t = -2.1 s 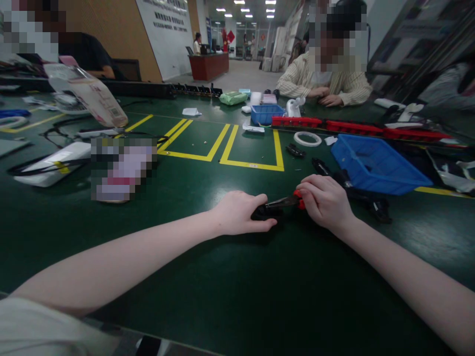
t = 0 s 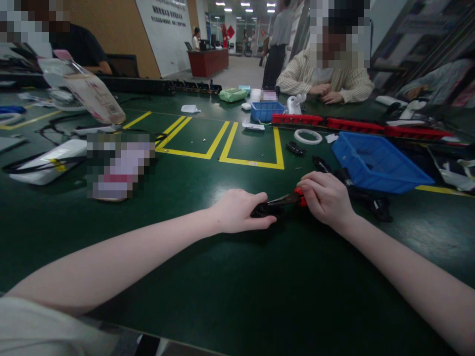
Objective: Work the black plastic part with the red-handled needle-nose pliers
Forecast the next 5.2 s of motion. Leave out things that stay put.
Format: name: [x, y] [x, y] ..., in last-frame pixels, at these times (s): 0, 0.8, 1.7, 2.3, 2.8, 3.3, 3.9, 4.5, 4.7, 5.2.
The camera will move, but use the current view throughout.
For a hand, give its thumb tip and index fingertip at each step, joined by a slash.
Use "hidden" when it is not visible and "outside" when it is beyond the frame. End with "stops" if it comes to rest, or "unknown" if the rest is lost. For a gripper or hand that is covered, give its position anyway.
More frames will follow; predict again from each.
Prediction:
black plastic part: [264, 210] [265, 212] [265, 213] [265, 213] [266, 215] [265, 213] [265, 214] [265, 213] [264, 213] [263, 221]
left hand: [275, 220]/[259, 213] [274, 224]/[258, 215] [274, 224]/[258, 214] [276, 225]/[259, 215] [276, 227]/[259, 216] [276, 223]/[261, 217] [275, 226]/[259, 217] [275, 225]/[259, 215] [274, 225]/[259, 216] [276, 234]/[264, 222]

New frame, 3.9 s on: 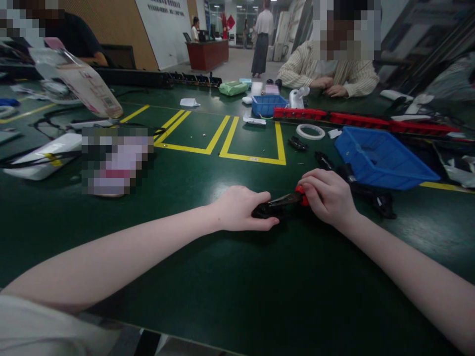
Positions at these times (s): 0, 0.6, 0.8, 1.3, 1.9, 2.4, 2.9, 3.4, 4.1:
red-handled needle-nose pliers: [301, 194] [301, 195] [302, 195] [307, 199] [306, 197] [310, 189] [311, 184] [305, 191] [317, 207]
black plastic part: [266, 211] [267, 210] [266, 210] [265, 217] [268, 215] [267, 217] [268, 216] [265, 216] [264, 221]
left hand: [277, 223]/[260, 213] [277, 222]/[260, 212] [276, 222]/[260, 213] [278, 231]/[265, 218] [282, 230]/[267, 216] [274, 228]/[273, 202] [276, 236]/[276, 199] [273, 239]/[278, 194] [273, 243]/[275, 209]
right hand: [304, 186]/[298, 190] [305, 185]/[299, 192] [306, 185]/[300, 192] [310, 188]/[301, 195] [308, 187]/[302, 192] [312, 181]/[308, 184] [309, 178]/[311, 184] [302, 181]/[308, 181] [313, 213]/[311, 199]

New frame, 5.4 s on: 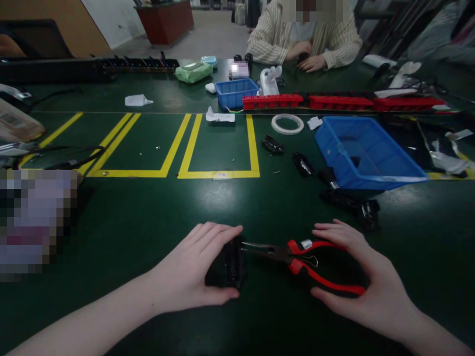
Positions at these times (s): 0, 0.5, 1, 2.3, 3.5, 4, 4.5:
red-handled needle-nose pliers: [298, 258] [291, 267] [289, 264] [290, 266] [292, 257] stops
left hand: [233, 290]/[242, 230] [236, 285]/[247, 235] [239, 283]/[250, 232] [239, 287]/[251, 235] [241, 290]/[253, 234] [239, 299]/[254, 240] [238, 304]/[253, 245]
right hand: [313, 277]/[316, 234] [308, 293]/[305, 244] [304, 282]/[304, 240] [306, 287]/[301, 249] [311, 280]/[304, 244] [315, 286]/[305, 246] [316, 286]/[304, 244]

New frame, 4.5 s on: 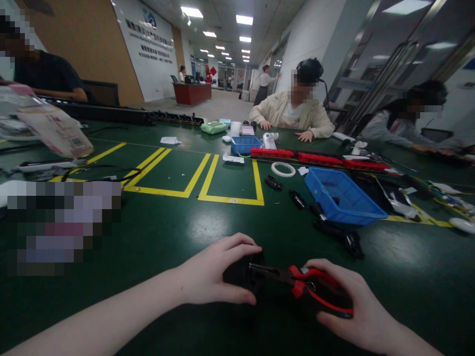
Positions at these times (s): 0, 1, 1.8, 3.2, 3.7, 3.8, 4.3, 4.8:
left hand: [254, 306]/[265, 254] [250, 316]/[263, 256] [251, 309]/[258, 251] [254, 316]/[263, 255] [252, 316]/[263, 257] [252, 314]/[263, 257] [252, 319]/[264, 258] [252, 318]/[265, 256]
right hand: [319, 308]/[305, 266] [321, 311]/[307, 267] [313, 306]/[301, 269] [317, 311]/[307, 268] [312, 313]/[297, 263] [313, 315]/[297, 264] [315, 317]/[297, 268] [317, 316]/[298, 269]

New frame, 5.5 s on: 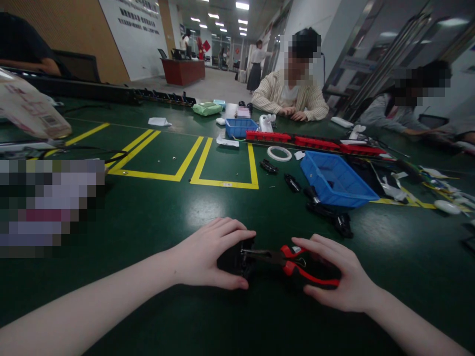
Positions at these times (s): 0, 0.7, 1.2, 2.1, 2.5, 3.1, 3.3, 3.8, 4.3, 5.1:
left hand: [244, 289]/[257, 235] [245, 289]/[259, 234] [247, 293]/[257, 235] [244, 300]/[261, 238] [248, 296]/[259, 246] [248, 297]/[259, 240] [246, 294]/[259, 236] [245, 294]/[260, 238] [247, 286]/[260, 233] [246, 274]/[256, 229]

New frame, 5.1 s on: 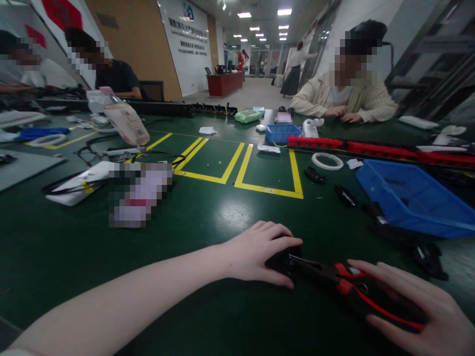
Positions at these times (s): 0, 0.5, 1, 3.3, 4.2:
red-handled needle-nose pliers: [344, 279] [341, 280] [341, 277] [391, 274] [365, 261]
black plastic part: [284, 261] [282, 266] [283, 261] [288, 239] [301, 244]
left hand: [294, 289]/[304, 243] [292, 290]/[309, 249] [294, 286]/[304, 244] [299, 300]/[329, 295] [303, 259]/[303, 239]
right hand: [365, 308]/[354, 264] [363, 308]/[349, 265] [361, 305]/[349, 262] [396, 301]/[391, 262] [381, 290]/[385, 249]

